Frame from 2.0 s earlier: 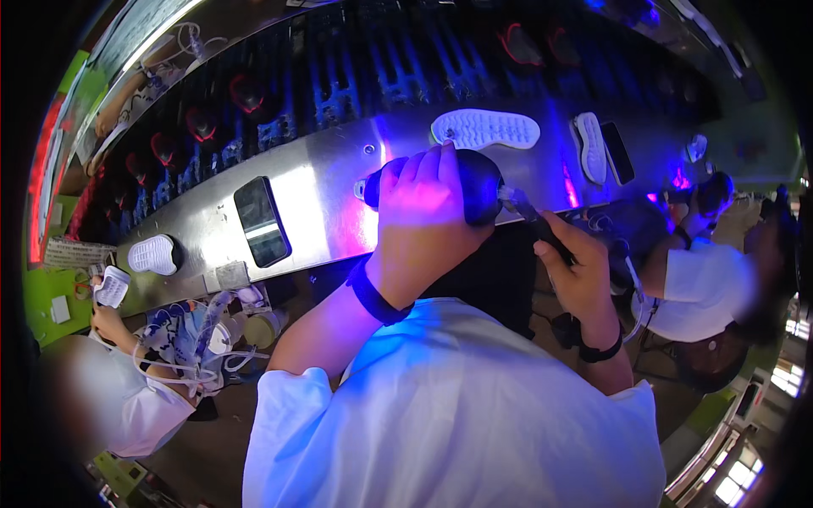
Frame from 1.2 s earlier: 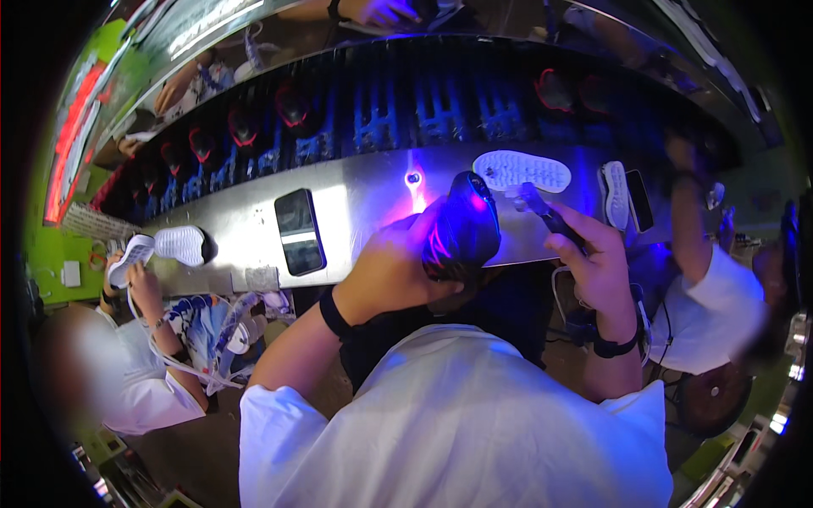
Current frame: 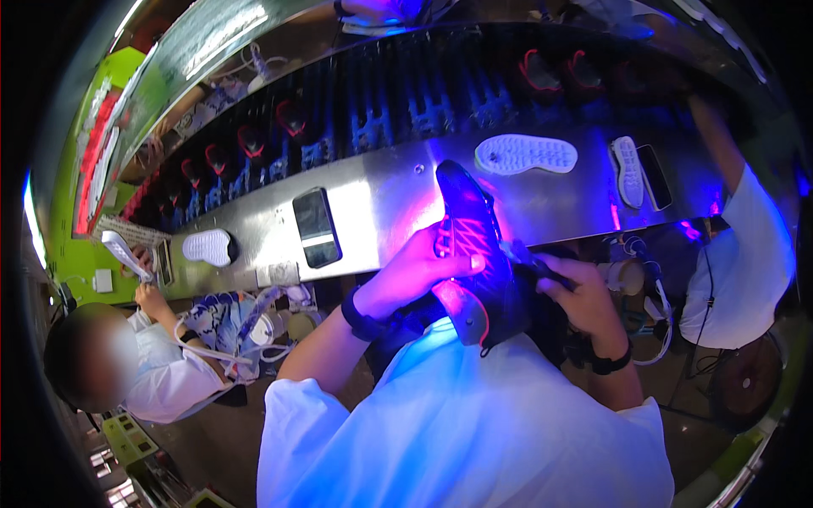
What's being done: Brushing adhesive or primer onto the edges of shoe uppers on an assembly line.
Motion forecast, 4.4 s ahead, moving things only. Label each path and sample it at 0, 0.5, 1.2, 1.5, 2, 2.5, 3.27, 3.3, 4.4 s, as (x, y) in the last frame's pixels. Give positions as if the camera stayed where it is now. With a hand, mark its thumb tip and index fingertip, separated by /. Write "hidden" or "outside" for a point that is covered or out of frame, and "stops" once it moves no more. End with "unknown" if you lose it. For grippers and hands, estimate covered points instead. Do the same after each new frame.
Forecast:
black-handled glue brush: (536, 264) (534, 271) (576, 251) (561, 219) (537, 206) (555, 204) (562, 168) (559, 165) (583, 184)
black shoe upper with red trim: (475, 257) (455, 247) (477, 247) (475, 243) (470, 245) (481, 231) (503, 222) (499, 215) hidden
left hand: (481, 261)/(484, 231) (451, 241)/(450, 213) (457, 214)/(474, 220) (433, 212)/(461, 215) (419, 217)/(447, 220) (442, 222)/(492, 243) (495, 209)/(514, 189) (498, 213)/(514, 185) (362, 74)/(348, 65)
right hand: (539, 289)/(536, 259) (547, 290)/(536, 261) (580, 269)/(576, 237) (573, 240)/(564, 204) (556, 227)/(539, 188) (570, 224)/(557, 187) (564, 199)/(564, 176) (561, 190)/(561, 167) (575, 206)/(581, 188)

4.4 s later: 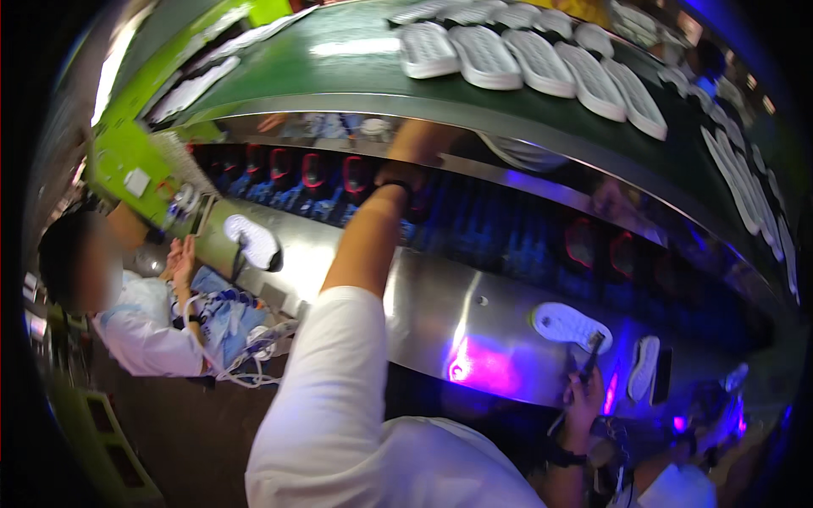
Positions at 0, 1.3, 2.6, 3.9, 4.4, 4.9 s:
black-handled glue brush: (591, 358) (575, 349) (579, 355) (621, 412) (523, 370) (518, 381)
black shoe upper with red trim: (581, 244) (581, 244) (587, 228) (484, 352) (461, 379) (467, 381)
left hand: (441, 163)/(433, 146) (561, 216)/(562, 197) (592, 239)/(584, 235) (506, 378)/(535, 366) (469, 425)/(474, 392) (462, 419)/(477, 399)
right hand: (574, 376)/(588, 360) (562, 371)/(575, 351) (564, 373)/(579, 357) (600, 432)/(619, 409) (525, 386)/(531, 368) (515, 394)/(518, 377)

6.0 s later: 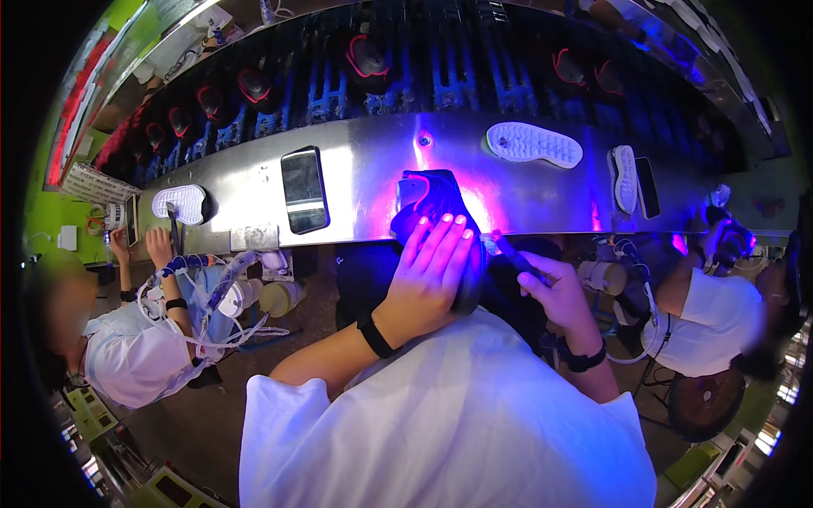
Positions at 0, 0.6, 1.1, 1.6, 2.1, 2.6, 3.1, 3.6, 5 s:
black-handled glue brush: (514, 258) (534, 278) (566, 252) (567, 186) (563, 186) (580, 201) (550, 238) (562, 258) (574, 218)
black shoe upper with red trim: (438, 235) (459, 232) (485, 196) (478, 156) (480, 183) (514, 224) (502, 225) (482, 214) (498, 215)
left hand: (464, 283)/(469, 233) (492, 255)/(490, 204) (527, 227)/(511, 159) (496, 191)/(480, 108) (476, 237)/(465, 150) (526, 270)/(523, 192) (505, 200)/(499, 191) (482, 183)/(481, 178) (457, 199)/(517, 230)
right hand: (519, 277)/(513, 254) (531, 299)/(526, 272) (561, 273)/(571, 247) (563, 210)/(567, 178) (569, 206)/(568, 175) (584, 229)/(583, 193) (551, 260)/(548, 239) (574, 276)/(567, 247) (564, 234)/(569, 206)

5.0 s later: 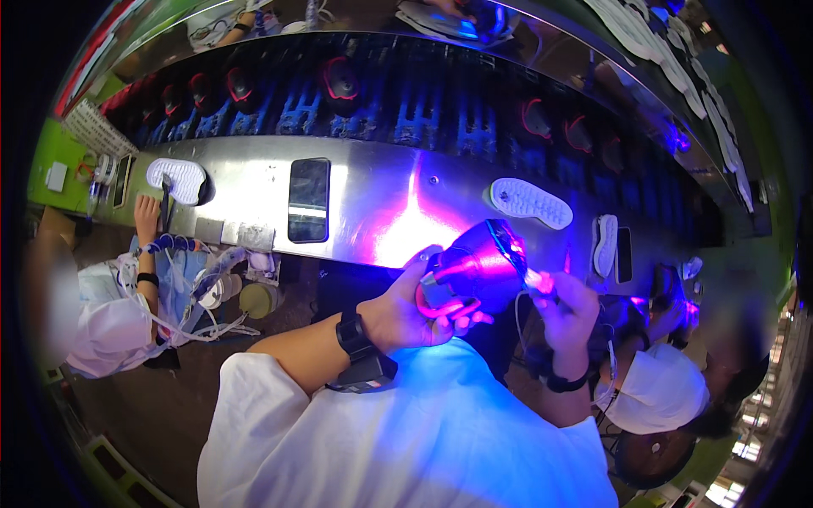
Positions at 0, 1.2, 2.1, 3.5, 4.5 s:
black-handled glue brush: (542, 286) (570, 308) (560, 297) (541, 267) (558, 266)
black shoe upper with red trim: (473, 269) (448, 257) (460, 252) (409, 146) (355, 81)
black shoe upper with red trim: (536, 121) (536, 121) (536, 121) (536, 121) (489, 114)
left hand: (438, 246)/(488, 287) (442, 280)/(479, 259) (446, 273)/(474, 221) (413, 106)/(403, 115) (491, 90)/(478, 83)
right hand: (530, 298)/(540, 274) (571, 330)/(581, 293) (562, 320)/(574, 287) (530, 291)/(533, 268) (549, 286)/(552, 273)

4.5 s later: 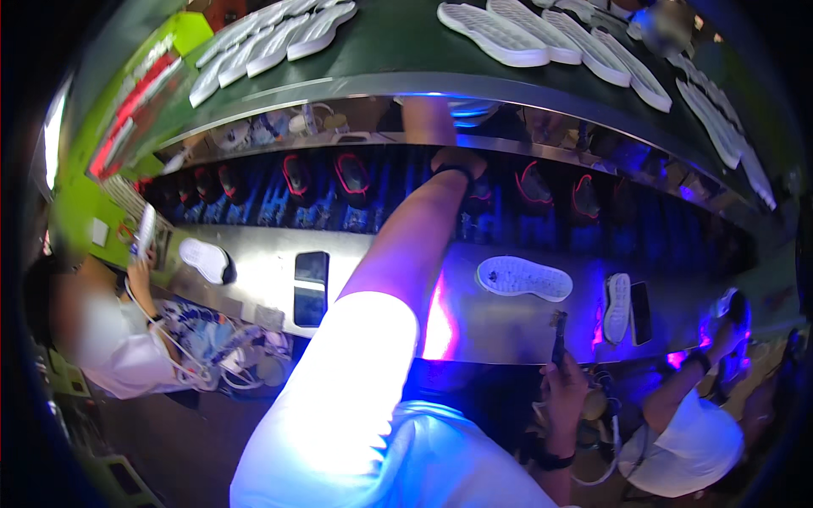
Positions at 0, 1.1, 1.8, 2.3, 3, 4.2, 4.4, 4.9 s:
black-handled glue brush: (559, 343) (566, 351) (566, 362) (490, 344) (475, 377) (502, 400) (514, 404) (540, 365)
black shoe upper with red trim: (476, 185) (387, 179) stops
black shoe upper with red trim: (533, 185) (486, 196) (429, 332) (406, 364) (411, 365) (439, 370) (456, 362) (467, 325)
left hand: (476, 159)/(464, 153) (483, 226)/(484, 198) (454, 347)/(484, 319) (437, 399)/(418, 354) (416, 401)/(427, 383) (462, 395)/(467, 354) (483, 380)/(484, 336) (499, 350)/(488, 294)
right hand: (548, 367)/(553, 350) (557, 368)/(562, 355) (553, 383)/(560, 362) (491, 361)/(496, 344) (473, 392)/(475, 373) (499, 416)/(497, 397) (507, 423)/(505, 402) (534, 385)/(543, 364)

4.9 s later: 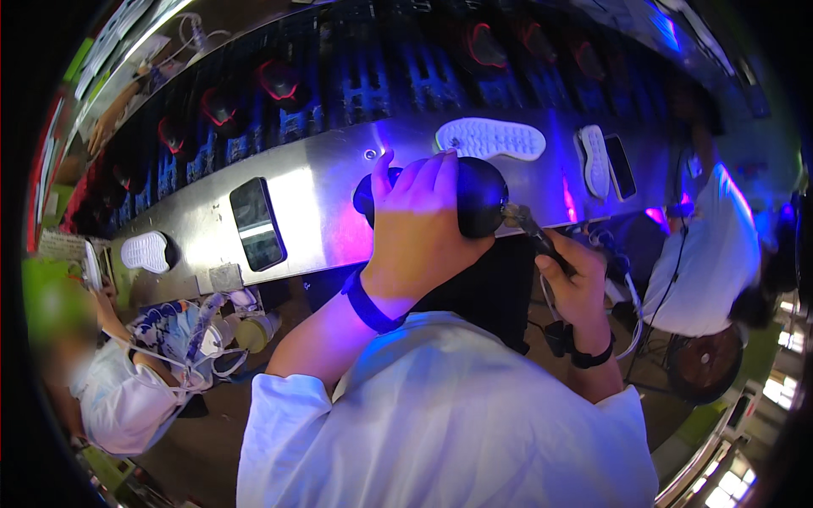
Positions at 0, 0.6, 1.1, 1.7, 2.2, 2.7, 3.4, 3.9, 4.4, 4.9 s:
black-handled glue brush: (536, 234) (508, 190) (532, 195) (516, 245) (505, 244) (544, 281) (547, 225) (521, 207) (527, 220) (512, 238)
black shoe upper with red trim: (438, 198) (427, 194) (465, 245) (463, 248) (435, 239) (457, 231) (434, 237) (417, 232) (454, 233) (435, 184)
left hand: (485, 223)/(454, 153) (421, 243)/(400, 148) (481, 302)/(475, 210) (460, 224)/(461, 207) (427, 208)/(430, 198) (456, 196)/(454, 198) (387, 199)/(433, 215) (379, 222)/(438, 252) (426, 171)/(460, 180) (432, 176)/(422, 146)
right hand: (536, 259)/(539, 231) (510, 210)/(504, 185) (541, 221)/(532, 186) (517, 265)/(508, 243) (515, 264)/(504, 242) (549, 302)/(544, 279) (566, 252)/(557, 217) (533, 230)/(519, 194) (524, 231)/(521, 202) (519, 251)/(516, 226)

